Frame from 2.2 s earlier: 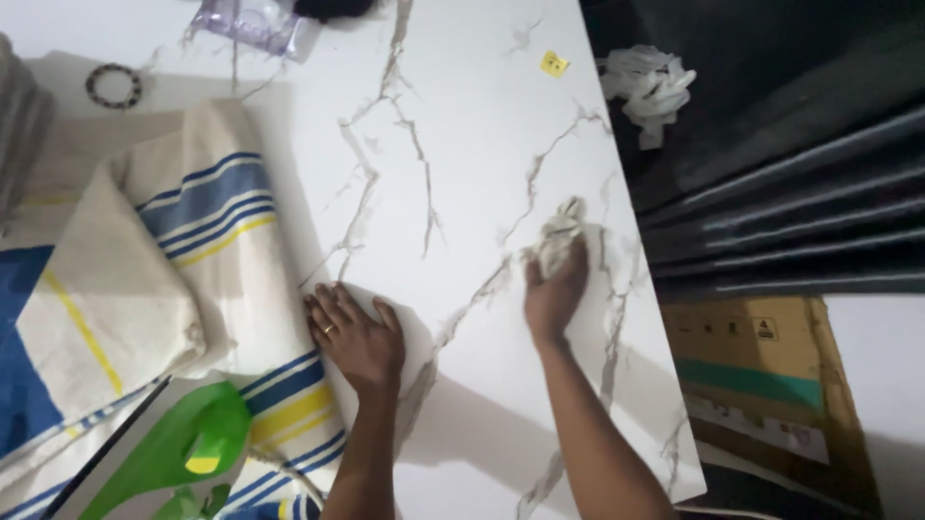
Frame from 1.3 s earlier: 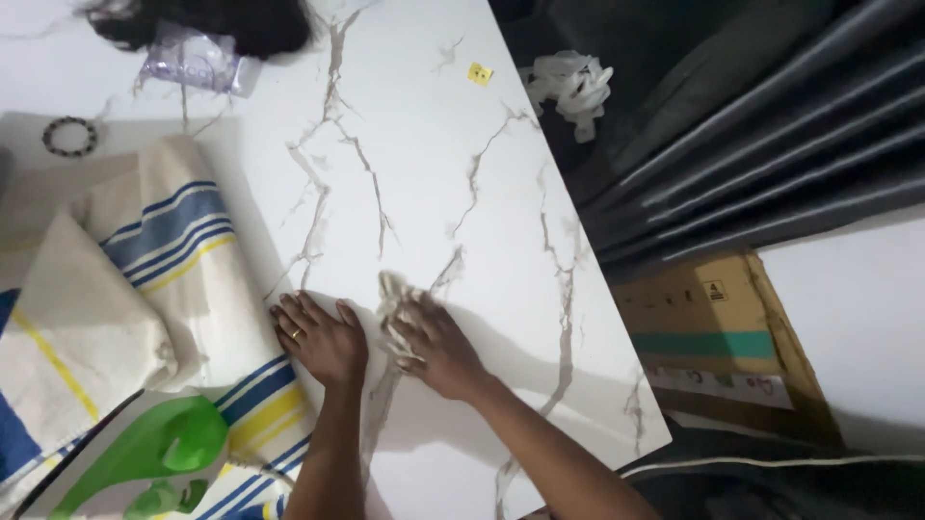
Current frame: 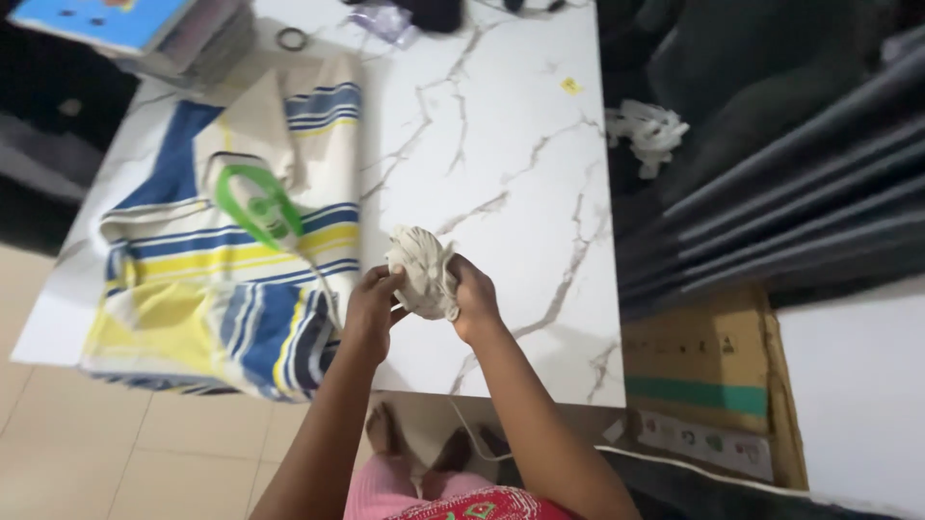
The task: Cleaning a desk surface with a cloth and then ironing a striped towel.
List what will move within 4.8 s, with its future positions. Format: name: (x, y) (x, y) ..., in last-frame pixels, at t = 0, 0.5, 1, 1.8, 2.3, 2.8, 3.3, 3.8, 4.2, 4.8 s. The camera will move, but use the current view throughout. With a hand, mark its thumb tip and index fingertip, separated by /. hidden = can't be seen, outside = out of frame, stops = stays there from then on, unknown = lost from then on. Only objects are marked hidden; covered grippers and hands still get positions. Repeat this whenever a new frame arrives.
crumpled off-white cleaning cloth: (423, 273) (294, 298) (83, 308) outside (29, 239) (61, 226) (31, 285) (66, 261) (19, 223) (61, 165)
left hand: (401, 270)/(404, 272) (264, 284)/(277, 286) (21, 316)/(39, 320) outside (27, 246)/(41, 241) (27, 252)/(49, 255) (51, 275)/(71, 273) (24, 270)/(54, 262) (7, 227)/(38, 226) (38, 193)/(61, 192)
right hand: (457, 257)/(438, 254) (289, 278)/(284, 278) (123, 258)/(116, 262) outside (52, 233)/(42, 188) (85, 235)/(87, 203) outside (34, 295)/(40, 260) (5, 233)/(41, 206) (59, 166)/(69, 154)

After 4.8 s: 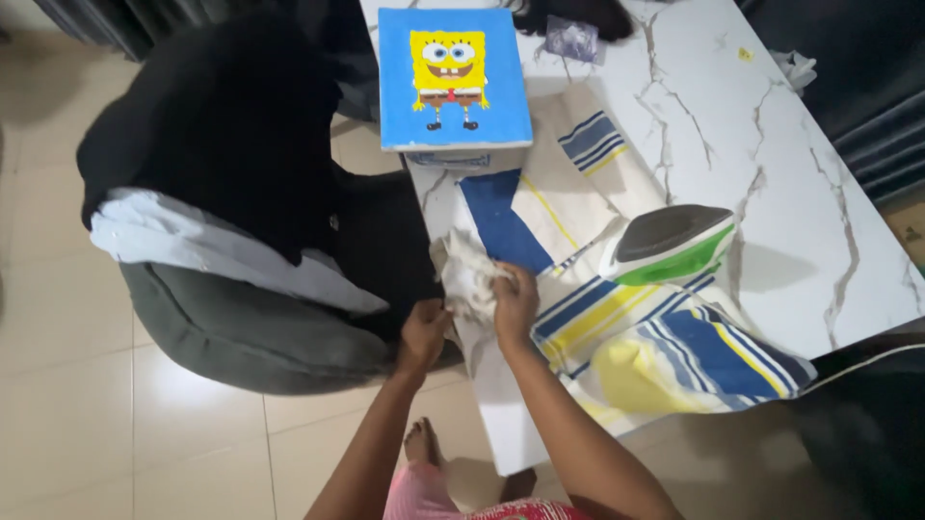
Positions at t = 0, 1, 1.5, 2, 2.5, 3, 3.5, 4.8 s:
crumpled off-white cleaning cloth: (468, 276) (474, 277) (466, 244) (455, 235) (434, 217) (471, 194) (460, 223) (472, 346)
left hand: (449, 311)/(440, 304) (467, 235)/(452, 218) (459, 263)/(455, 245) (452, 254)/(452, 237) (455, 266)/(453, 241) (467, 265)/(463, 230) (443, 252)/(442, 222) (461, 274)/(462, 244)
right hand: (500, 276)/(499, 262) (453, 321)/(476, 282) (455, 274)/(445, 247) (439, 276)/(447, 236) (432, 235)/(440, 204) (461, 204)/(468, 179) (450, 226)/(450, 208) (473, 376)/(474, 344)

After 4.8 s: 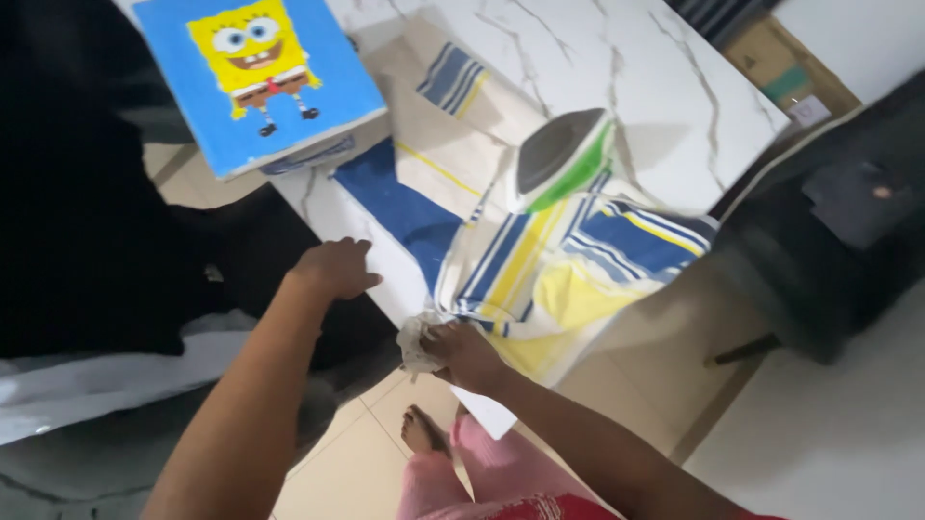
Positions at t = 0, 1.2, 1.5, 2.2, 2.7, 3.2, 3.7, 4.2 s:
crumpled off-white cleaning cloth: (422, 344) (662, 230) (712, 201) (679, 129) (656, 115) (713, 69) (720, 44) outside
left hand: (378, 281)/(366, 249) (628, 289)/(621, 258) (698, 221)/(667, 205) (635, 140)/(629, 138) (637, 136)/(623, 128) (656, 112)/(643, 101) (628, 69)/(603, 48) (629, 30)/(600, 9)
right hand: (435, 372)/(423, 342) (666, 240)/(672, 217) (720, 187)/(722, 185) (755, 111)/(738, 114) (644, 149)/(650, 106) (690, 88)/(718, 60) (708, 62)/(725, 29) (665, 13)/outside

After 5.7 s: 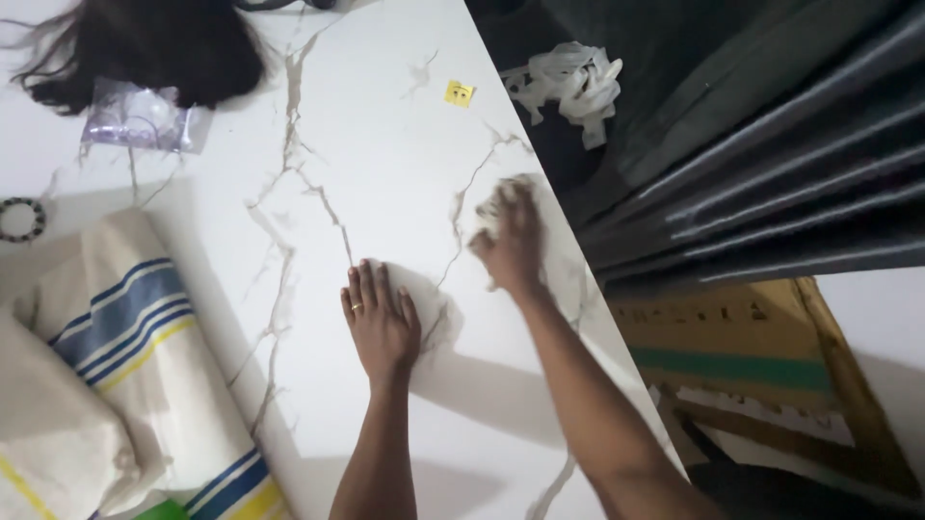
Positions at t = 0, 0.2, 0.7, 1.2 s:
crumpled off-white cleaning cloth: (506, 209) (450, 281) (536, 329) (546, 418)
left hand: (401, 291)/(378, 266) (395, 290)/(378, 267) (405, 299)/(375, 264) (392, 383)/(385, 342)
right hand: (479, 231)/(499, 189) (433, 316)/(430, 282) (501, 331)/(521, 309) (496, 468)/(506, 426)

